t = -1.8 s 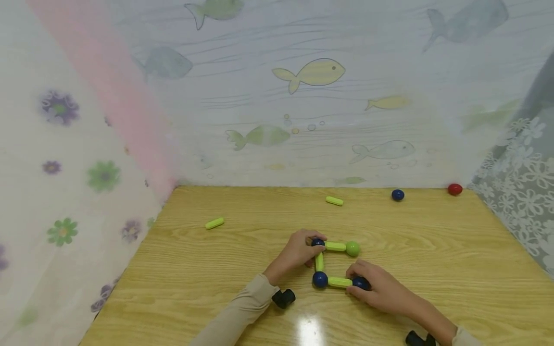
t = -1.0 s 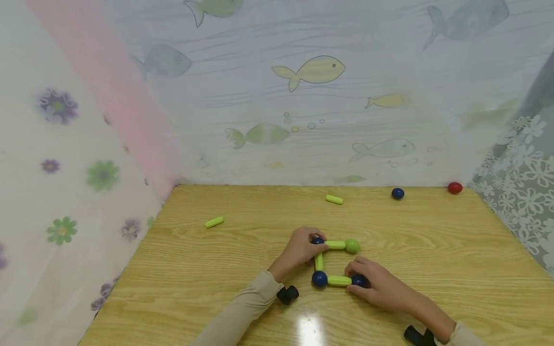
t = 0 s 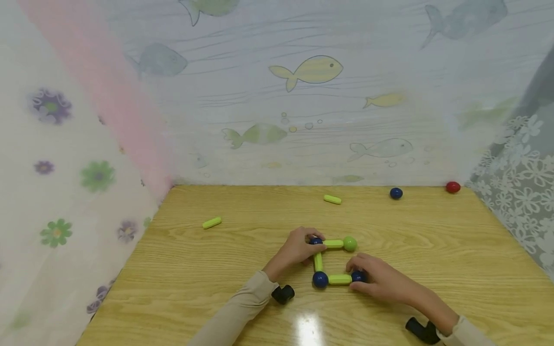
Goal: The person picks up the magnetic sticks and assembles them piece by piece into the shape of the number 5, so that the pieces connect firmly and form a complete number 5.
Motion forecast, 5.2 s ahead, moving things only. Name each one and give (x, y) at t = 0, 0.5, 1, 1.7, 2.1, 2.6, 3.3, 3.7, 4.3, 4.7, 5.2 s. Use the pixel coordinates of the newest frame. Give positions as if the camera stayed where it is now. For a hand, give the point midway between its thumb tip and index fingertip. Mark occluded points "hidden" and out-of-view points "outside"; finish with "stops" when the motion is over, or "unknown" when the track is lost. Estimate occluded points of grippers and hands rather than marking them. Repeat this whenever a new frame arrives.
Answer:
lime green magnetic stick: (332, 199) (332, 199) (332, 199) (335, 203) (333, 206) (362, 226) (380, 290) (365, 294) (359, 287) stops
left hand: (324, 244) (324, 244) (321, 242) (320, 240) (320, 240) (319, 241) (320, 240) (320, 236) (320, 232) stops
right hand: (344, 279) (349, 269) (347, 211) (338, 204) (331, 206) (357, 223) (374, 286) (360, 290) (355, 282) (355, 276) (369, 252)

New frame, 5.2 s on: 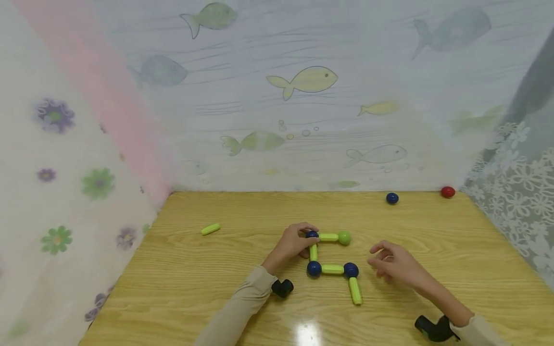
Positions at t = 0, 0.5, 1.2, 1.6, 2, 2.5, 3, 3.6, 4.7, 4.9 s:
dark blue magnetic ball: (392, 198) (392, 198) (393, 199) (390, 204) (381, 212) (389, 244) (382, 285) (361, 321) (361, 312) (360, 312)
right hand: (366, 255) (392, 207) (389, 200) (388, 203) (375, 212) (382, 242) (373, 284) (352, 317) (346, 310) (347, 310)

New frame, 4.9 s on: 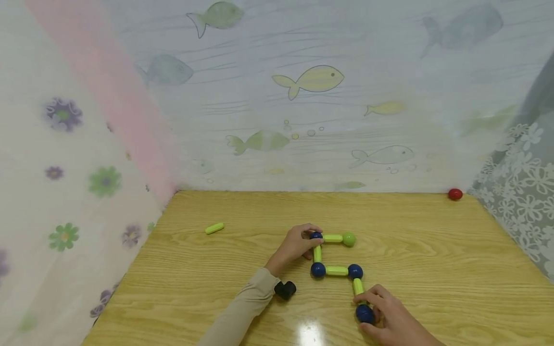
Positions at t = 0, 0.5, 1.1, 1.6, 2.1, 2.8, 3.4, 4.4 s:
lime green magnetic stick: (215, 228) (215, 228) (215, 228) (214, 228) (228, 243) (283, 280) (319, 304) (342, 312)
left hand: (321, 237) (321, 236) (258, 235) (211, 228) (225, 244) (280, 282) (315, 305) (338, 314)
right hand: (351, 313) (352, 307) (351, 245) (339, 239) stops

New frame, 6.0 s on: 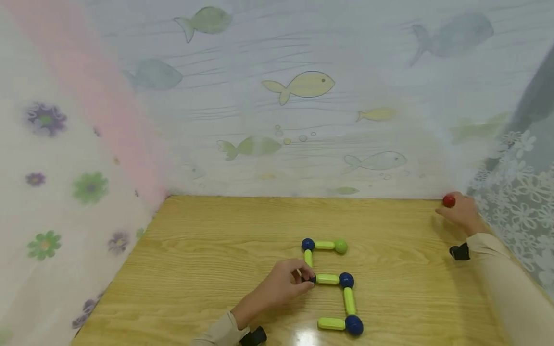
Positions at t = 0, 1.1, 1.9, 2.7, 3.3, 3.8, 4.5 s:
red magnetic ball: hidden (438, 212) (402, 236) (347, 280) (315, 309) (307, 318) (306, 321)
left hand: (312, 283) (306, 261) (309, 264) (314, 253) stops

